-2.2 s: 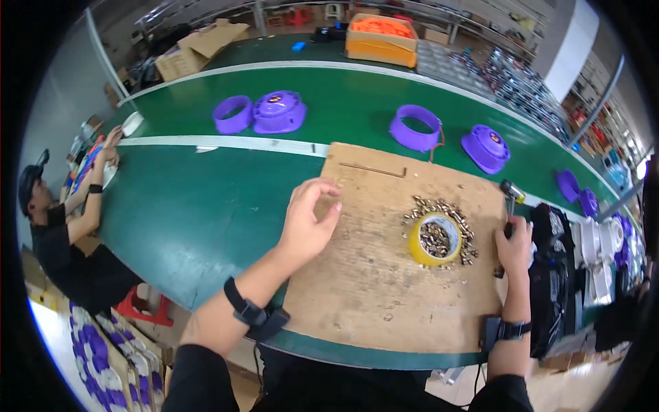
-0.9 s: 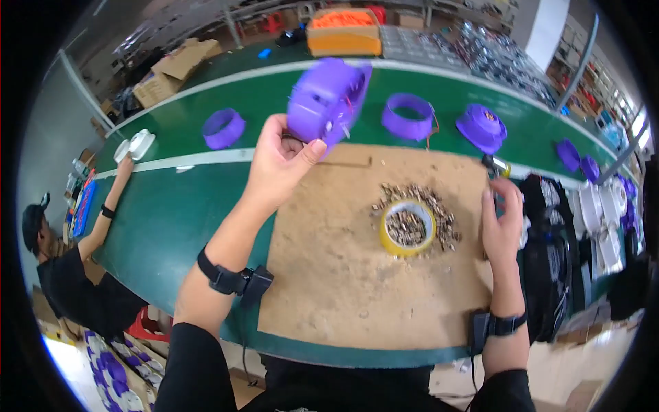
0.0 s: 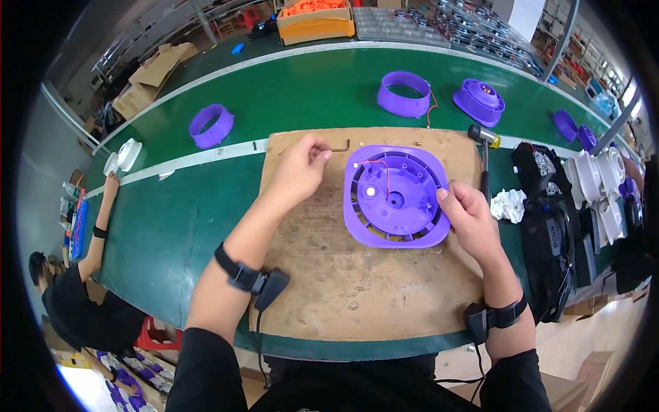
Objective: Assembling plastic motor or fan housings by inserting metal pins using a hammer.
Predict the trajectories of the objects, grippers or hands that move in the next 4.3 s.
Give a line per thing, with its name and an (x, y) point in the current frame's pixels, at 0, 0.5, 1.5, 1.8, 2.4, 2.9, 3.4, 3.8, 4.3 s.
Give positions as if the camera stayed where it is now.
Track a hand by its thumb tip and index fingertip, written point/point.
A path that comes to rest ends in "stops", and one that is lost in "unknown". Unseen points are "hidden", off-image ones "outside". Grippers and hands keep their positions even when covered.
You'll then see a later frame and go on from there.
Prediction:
purple fan housing: (396, 197) (414, 209) stops
L-shaped hex key: (332, 149) (350, 74) (421, 166) (423, 163) hidden hidden (431, 165) (427, 162) (417, 173)
yellow and black mallet: (485, 160) (485, 160) (487, 162) (520, 129) (470, 151) (460, 128) (537, 62) (555, 60) (457, 142)
left hand: (339, 152)/(333, 159) (344, 84)/(348, 76) (414, 177)/(416, 177) (415, 178)/(417, 174) (394, 170)/(400, 168) (390, 165)/(396, 160) (420, 180)/(425, 173) (420, 178)/(426, 172) (416, 180)/(421, 179)
right hand: (440, 191)/(448, 213) (496, 165)/(498, 175) (480, 158)/(491, 160) (513, 125)/(508, 124) (455, 174)/(469, 166) (440, 153)/(457, 150) (521, 83)/(508, 71) (545, 73)/(528, 73) (481, 146)/(489, 153)

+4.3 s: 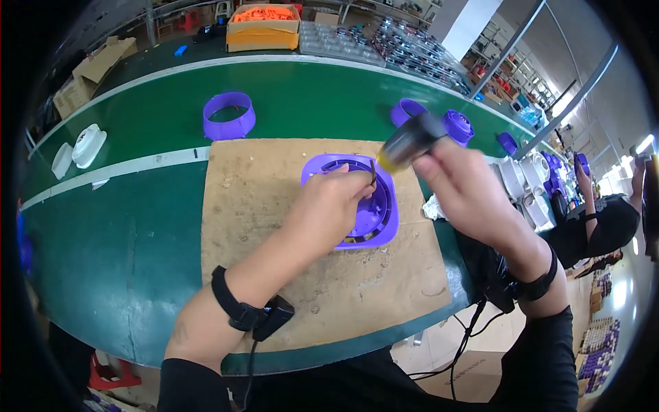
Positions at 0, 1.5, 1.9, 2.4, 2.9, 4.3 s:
purple fan housing: (366, 206) (380, 170) (350, 137) (329, 105) (355, 126) (338, 151)
left hand: (368, 184)/(371, 183) (327, 137)/(316, 171) (296, 77)/(317, 108) (313, 128)/(265, 84) (344, 158)/(304, 110) (325, 153)/(300, 126)
right hand: (433, 154)/(436, 159) (425, 151)/(423, 176) (401, 154)/(410, 154) (389, 155)/(403, 123) (379, 164)/(390, 136) (372, 169)/(389, 123)

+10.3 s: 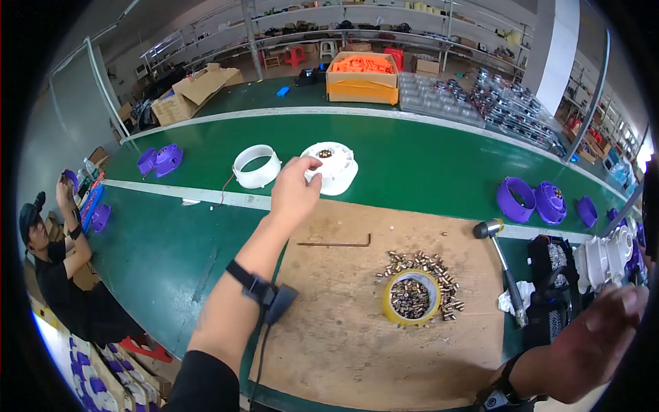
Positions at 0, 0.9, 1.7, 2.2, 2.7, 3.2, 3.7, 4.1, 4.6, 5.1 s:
L-shaped hex key: (336, 244) (336, 244) (345, 240) (390, 193) (433, 265) (435, 262) (446, 264) (450, 265) stops
yellow and black mallet: (501, 257) (501, 257) (501, 257) (501, 257) (501, 257) (504, 254) (518, 228) (488, 284) (556, 249) (546, 257)
white fan housing: (331, 168) (450, 222) (432, 298) stops
left hand: (325, 175)/(324, 165) (392, 245)/(398, 240) (362, 235)/(363, 230) (380, 202)/(383, 194) (431, 259)/(429, 252) (433, 269)/(438, 265) (442, 280)/(447, 277) (439, 277)/(443, 273) (444, 278)/(448, 276) (442, 279)/(447, 276)

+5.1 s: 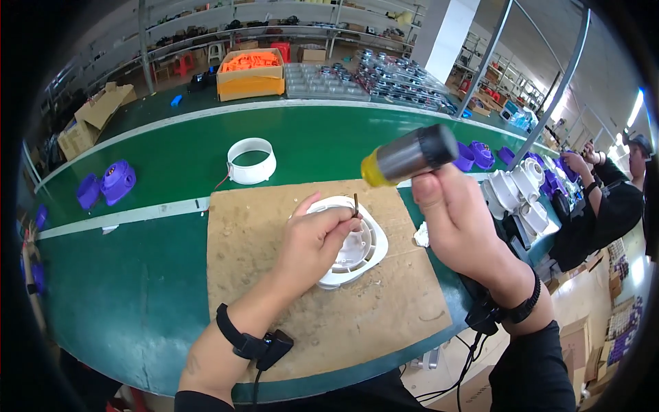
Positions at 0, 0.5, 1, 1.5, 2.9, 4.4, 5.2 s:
L-shaped hex key: (356, 209) (355, 209) (355, 213) (351, 212) (345, 208) (265, 223) (246, 238)
yellow and black mallet: (427, 165) (416, 160) (397, 182) (391, 180) (502, 179) (394, 202) (394, 202)
white fan housing: (350, 245) (350, 245) (350, 245) (350, 245) (350, 245) (335, 240) (336, 209)
left hand: (350, 224)/(355, 222) (352, 222)/(355, 218) (352, 222)/(356, 221) (349, 220)/(354, 218) (353, 214)/(358, 214) (259, 217)/(256, 216) (297, 186)/(297, 198)
right hand: (402, 194)/(410, 188) (408, 181)/(407, 181) (404, 188)/(408, 191) (394, 185)/(395, 186) (478, 117)/(476, 142) (369, 212)/(377, 227) (397, 180)/(396, 203)

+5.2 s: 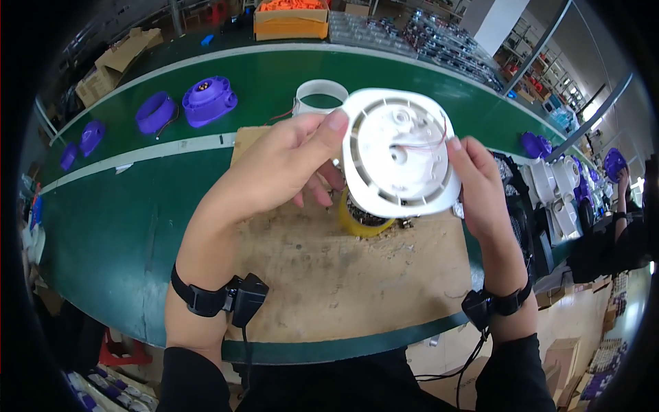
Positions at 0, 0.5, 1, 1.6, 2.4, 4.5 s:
L-shaped hex key: (277, 178) (261, 188) (261, 188) hidden hidden hidden
white fan housing: (399, 153) (361, 110) (322, 113) (358, 122) (387, 139) (403, 105)
small white cap: hidden hidden hidden (460, 87) (411, 107) hidden
left hand: (351, 123)/(343, 140) (312, 108)/(313, 116) (275, 97)/(271, 87) (310, 121)/(294, 85) (344, 155)/(326, 102) (310, 190)/(326, 178)
right hand: (451, 141)/(446, 164) (443, 102)/(421, 117) (334, 153)/(328, 141) (453, 97)/(451, 83) (408, 131)/(412, 113) (420, 166)/(475, 168)

